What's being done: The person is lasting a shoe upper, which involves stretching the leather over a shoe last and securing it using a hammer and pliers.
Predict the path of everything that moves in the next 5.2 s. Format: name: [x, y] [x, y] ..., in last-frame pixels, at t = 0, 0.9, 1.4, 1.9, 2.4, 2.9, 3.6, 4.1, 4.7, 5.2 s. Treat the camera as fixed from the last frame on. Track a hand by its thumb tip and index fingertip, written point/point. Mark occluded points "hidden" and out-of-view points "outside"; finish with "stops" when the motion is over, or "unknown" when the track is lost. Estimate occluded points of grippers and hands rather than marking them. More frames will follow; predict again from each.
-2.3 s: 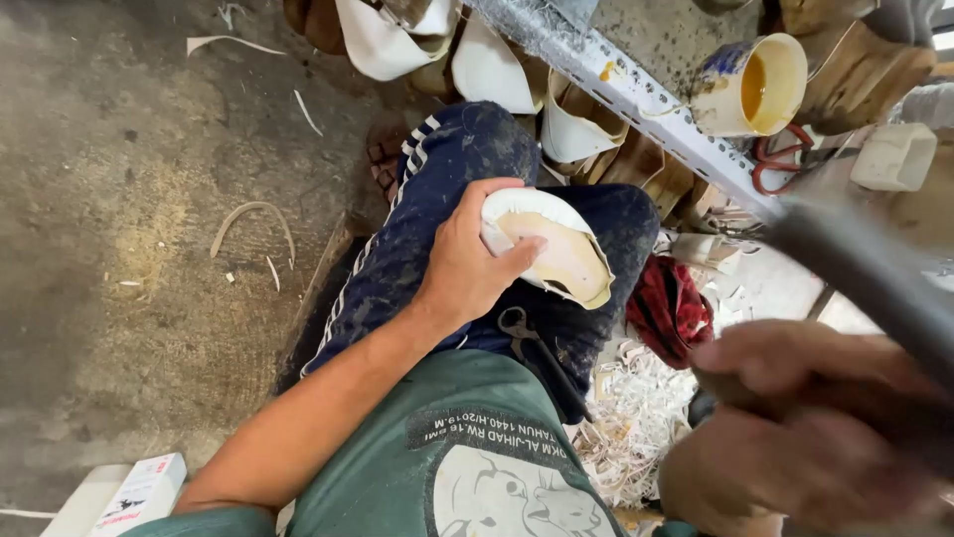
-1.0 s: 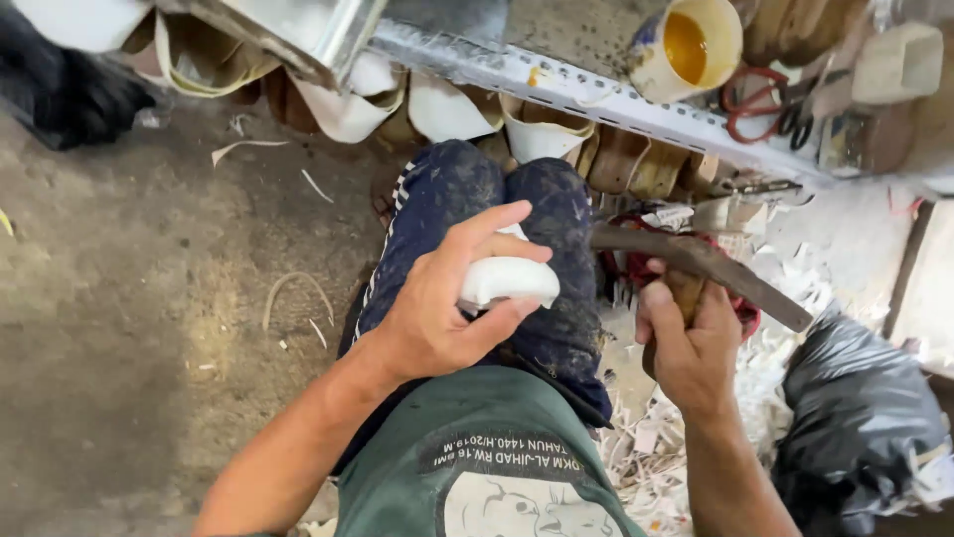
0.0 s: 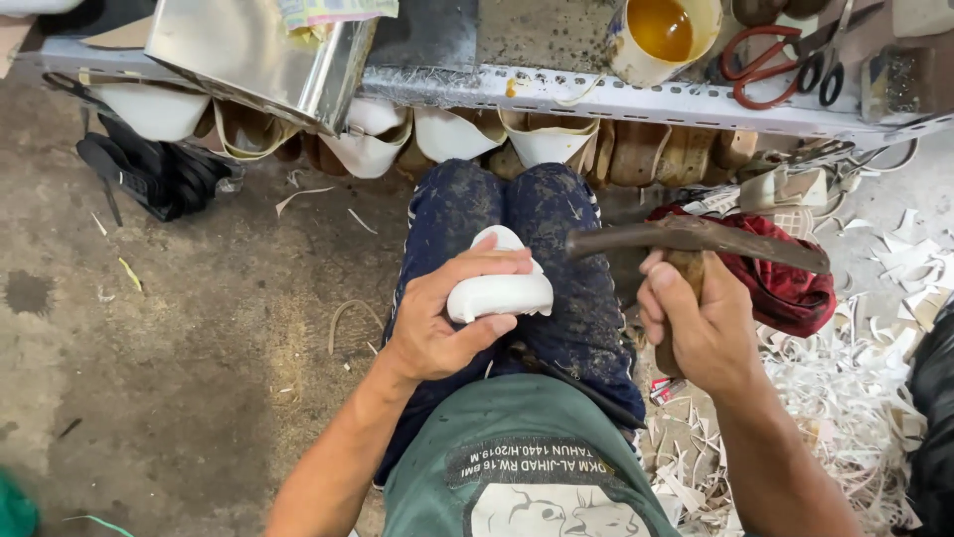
white shoe on a last: [499, 280] [493, 247] [481, 247] [478, 238] [486, 237] [490, 263] [535, 283] [534, 264] [528, 279] [521, 261]
cobbler's hammer with wooden handle: [683, 261] [523, 49] [549, 91] stops
dark metal lasting pliers: [540, 370] [540, 370] [540, 370] [540, 370] [565, 368] [616, 305] [644, 311] [625, 316] [625, 317] [582, 289]
left hand: [516, 320]/[514, 264] [483, 279]/[484, 243] [440, 229]/[492, 204] [434, 222]/[485, 196] [443, 217]/[495, 192] [471, 261]/[438, 212] [579, 292]/[588, 246] [549, 268]/[574, 229] [566, 283]/[578, 243] [520, 255]/[547, 222]
right hand: [660, 266]/[643, 272] [536, 73]/[545, 29] [577, 207]/[580, 177] [587, 208]/[589, 181] [585, 378]/[600, 366] [609, 317]/[587, 311] [724, 340]/[688, 291] [659, 358]/[652, 308] [663, 370]/[675, 335] [598, 315]/[578, 329]

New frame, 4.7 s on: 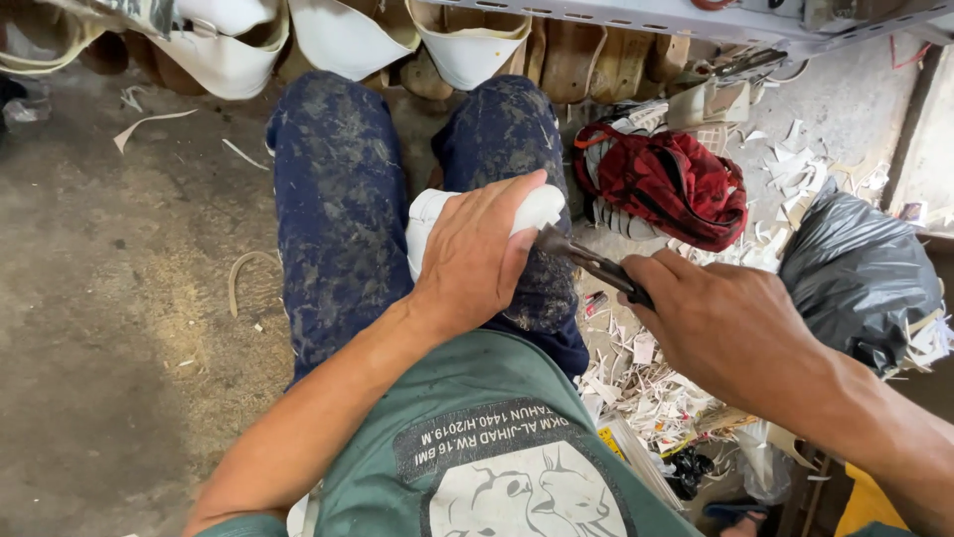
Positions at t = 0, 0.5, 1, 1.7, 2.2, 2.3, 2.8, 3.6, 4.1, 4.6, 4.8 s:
white shoe on a last: [480, 227] [474, 208] [474, 206] [476, 211] [474, 212] [482, 224] [467, 198] [439, 256] [465, 223] [476, 210] [474, 211]
dark metal lasting pliers: [596, 265] [554, 239] [590, 240] [587, 263] [578, 262] [598, 274] [562, 250] [542, 368] [562, 289] [553, 294] [564, 288]
left hand: [527, 230]/[536, 178] [473, 201]/[503, 154] [509, 226]/[513, 171] [513, 240]/[521, 180] [511, 240]/[520, 181] [516, 254]/[532, 197] [507, 222]/[516, 163] [485, 318]/[417, 270] [517, 245]/[513, 175] [468, 209]/[501, 158] [494, 253]/[512, 168]
right hand: [629, 313]/[639, 273] [565, 265]/[539, 279] [604, 273]/[574, 302] [604, 301]/[612, 326] [580, 296]/[568, 289] [608, 309]/[591, 284] [579, 286]/[575, 257] [551, 341]/[545, 320] [571, 300]/[560, 286] [559, 320]/[520, 316] [569, 314]/[525, 289]

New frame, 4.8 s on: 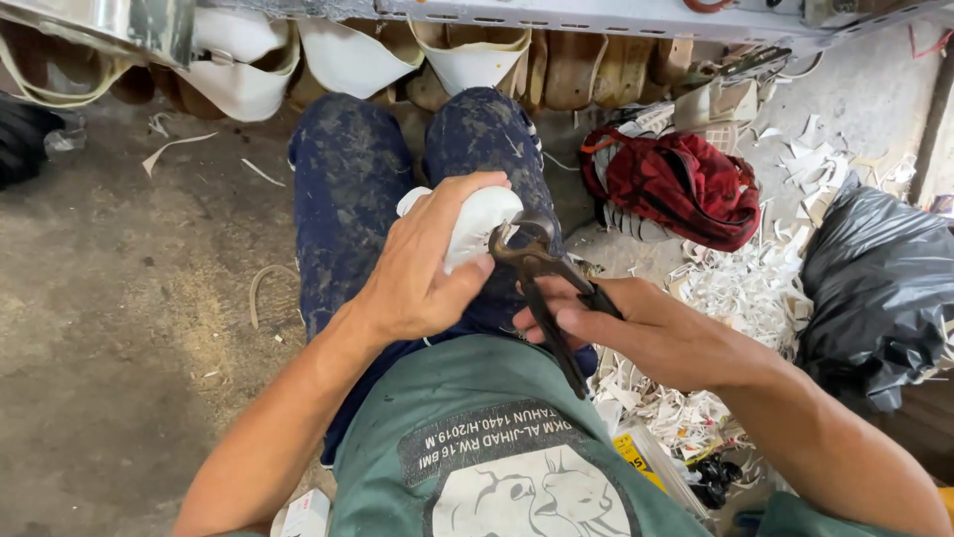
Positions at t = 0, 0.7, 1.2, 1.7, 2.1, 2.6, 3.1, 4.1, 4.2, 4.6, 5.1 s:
white shoe on a last: [465, 221] [473, 238] [459, 203] [450, 237] [449, 238] [462, 234] [464, 229] [442, 237] [436, 229] [398, 206] [371, 206]
cobbler's hammer with wooden handle: hidden hidden hidden hidden hidden hidden hidden hidden outside [477, 156] [411, 213]
dark metal lasting pliers: [547, 291] [579, 328] [549, 281] [536, 312] [519, 302] [516, 267] [526, 301] [537, 330] stops
left hand: [485, 260]/[501, 178] [508, 270]/[523, 219] [485, 233]/[497, 164] [483, 307]/[500, 219] [468, 250]/[487, 211] [463, 231]/[477, 191] [488, 251]/[498, 215] [465, 243]/[434, 166] [447, 224]/[409, 144] [344, 191]/[295, 148] [350, 194]/[292, 148]
right hand: [560, 317]/[519, 294] [579, 371]/[581, 362] [540, 304]/[539, 269] [532, 332]/[526, 316] [526, 327]/[520, 296] [535, 290]/[510, 259] [538, 320]/[537, 292] unknown

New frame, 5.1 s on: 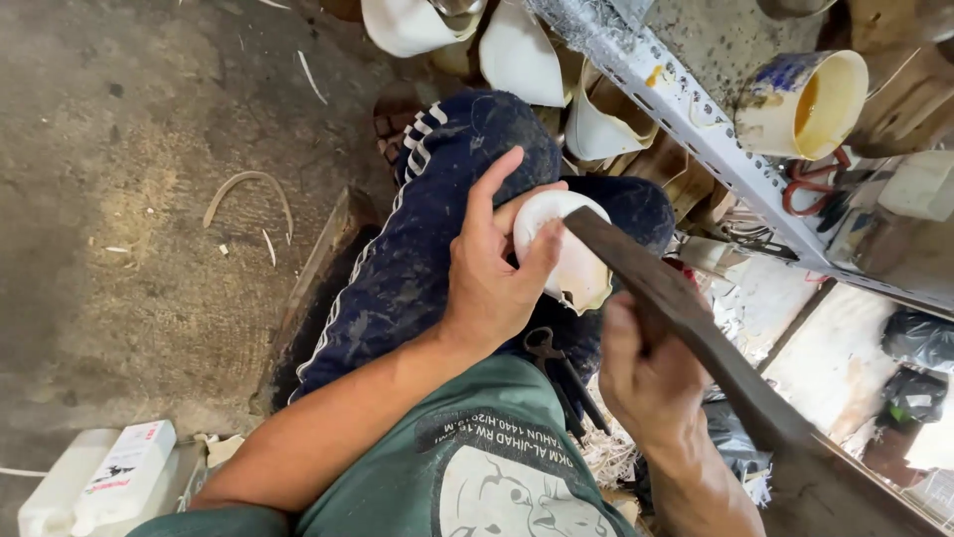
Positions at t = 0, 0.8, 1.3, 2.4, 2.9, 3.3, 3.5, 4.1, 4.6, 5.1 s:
white shoe on a last: [563, 251] [554, 243] [553, 290] [591, 287] [596, 266] [589, 271] [576, 283] [617, 337] [635, 337] [605, 324]
cobbler's hammer with wooden handle: [674, 313] [625, 284] [861, 337] [769, 306] [808, 300] outside [894, 346] [884, 123] [868, 188] [897, 276]
left hand: [551, 230]/[514, 154] [541, 224]/[508, 150] [614, 234]/[644, 199] [669, 188]/[660, 241] [648, 163]/[653, 212] [650, 168]/[646, 229] [628, 174]/[637, 232] [626, 389]/[662, 348] [618, 403]/[662, 375] [626, 419]/[664, 381]
right hand: [599, 306]/[608, 304] [574, 287]/[581, 280] [740, 300]/[712, 291] [667, 306]/[681, 301] [683, 328]/[697, 303] [819, 400]/[796, 375] [661, 292]/[675, 296] [706, 85]/[734, 52] [694, 145]/[726, 110] [628, 341]/[632, 326]

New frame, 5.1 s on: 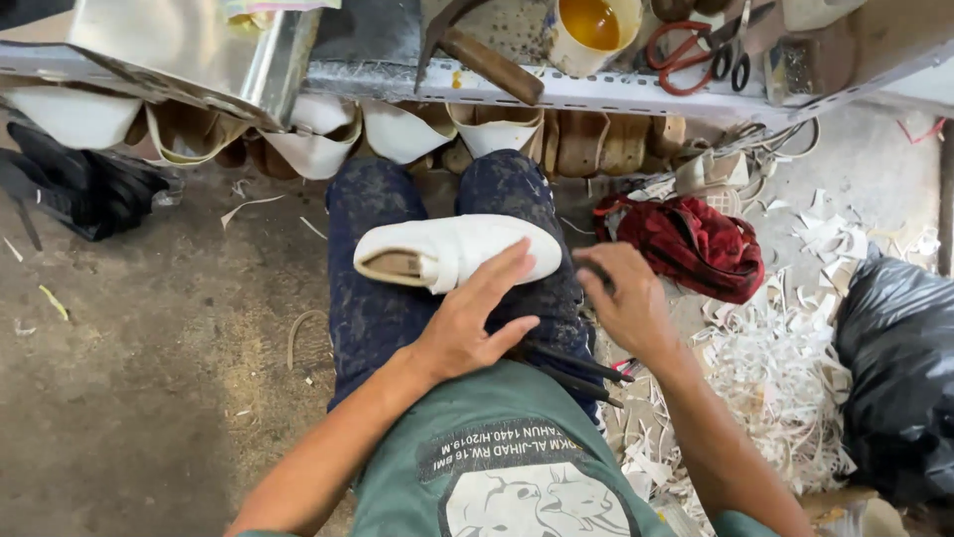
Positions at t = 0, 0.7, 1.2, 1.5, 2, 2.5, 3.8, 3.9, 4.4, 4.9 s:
white shoe on a last: [456, 252] [443, 233] [445, 222] [449, 223] [450, 222] [454, 239] [500, 228] [503, 238] [488, 229] [470, 235]
dark metal lasting pliers: [566, 368] [606, 325] [589, 293] [591, 295] [591, 291] [576, 266] [599, 262] [605, 272] [595, 269] [588, 279]
left hand: [538, 324]/[535, 273] [415, 241]/[451, 202] [408, 211]/[454, 195] [411, 210]/[461, 196] [415, 208]/[466, 199] [459, 228]/[405, 168] [517, 237]/[530, 195] [531, 260]/[537, 200] [522, 243]/[520, 193] [497, 224]/[517, 201]
right hand: [580, 276]/[577, 261] [617, 331]/[576, 326] [577, 296]/[563, 302] [576, 295]/[565, 299] [573, 293]/[562, 298] [565, 280]/[556, 300] [619, 268]/[604, 265] [617, 276]/[601, 273] [590, 280]/[585, 256] [576, 284]/[574, 263]

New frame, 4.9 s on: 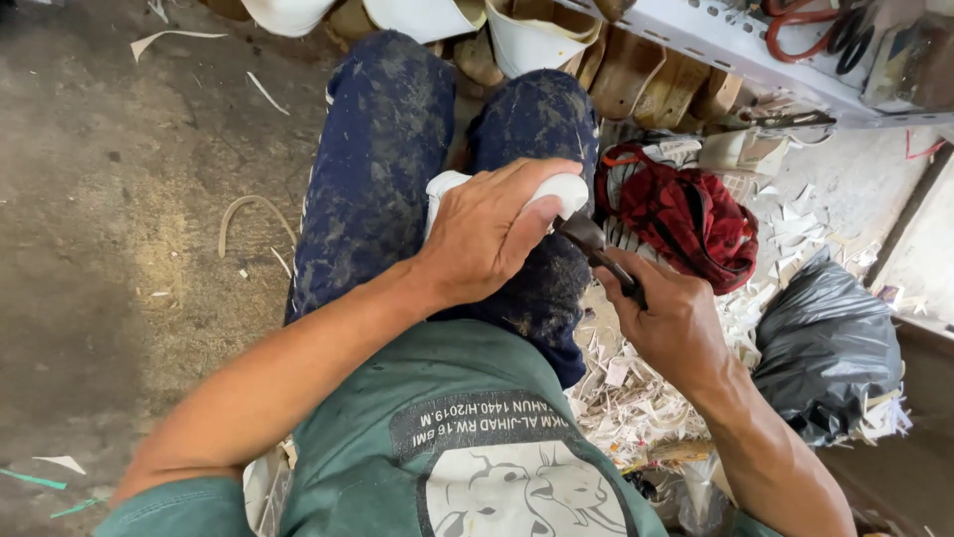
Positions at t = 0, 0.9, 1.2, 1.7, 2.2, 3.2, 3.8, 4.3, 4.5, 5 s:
white shoe on a last: [504, 201] [503, 224] [508, 219] [481, 186] [477, 171] [471, 182] [457, 201] [464, 189] [476, 187] [487, 186]
cobbler's hammer with wooden handle: [614, 7] hidden hidden outside [621, 141] [571, 184] [726, 211] [657, 216] [701, 239] [655, 223]
dark metal lasting pliers: [602, 258] [573, 297] [550, 288] [532, 331] stops
left hand: [550, 202]/[575, 168] [553, 246]/[576, 209] [556, 242]/[574, 205] [510, 113]/[508, 108] [512, 120]/[514, 90] [514, 114]/[515, 90] [561, 142]/[569, 112] [550, 205]/[534, 119] [556, 203]/[540, 121] [562, 207]/[545, 126]
right hand: [602, 277]/[604, 250] [592, 322]/[597, 336] [559, 328]/[564, 330] outside [581, 173]/[586, 152] [530, 187]/[537, 191] [678, 220]/[663, 207] [614, 216]/[618, 216] [641, 218]/[647, 216] [602, 246]/[619, 233]

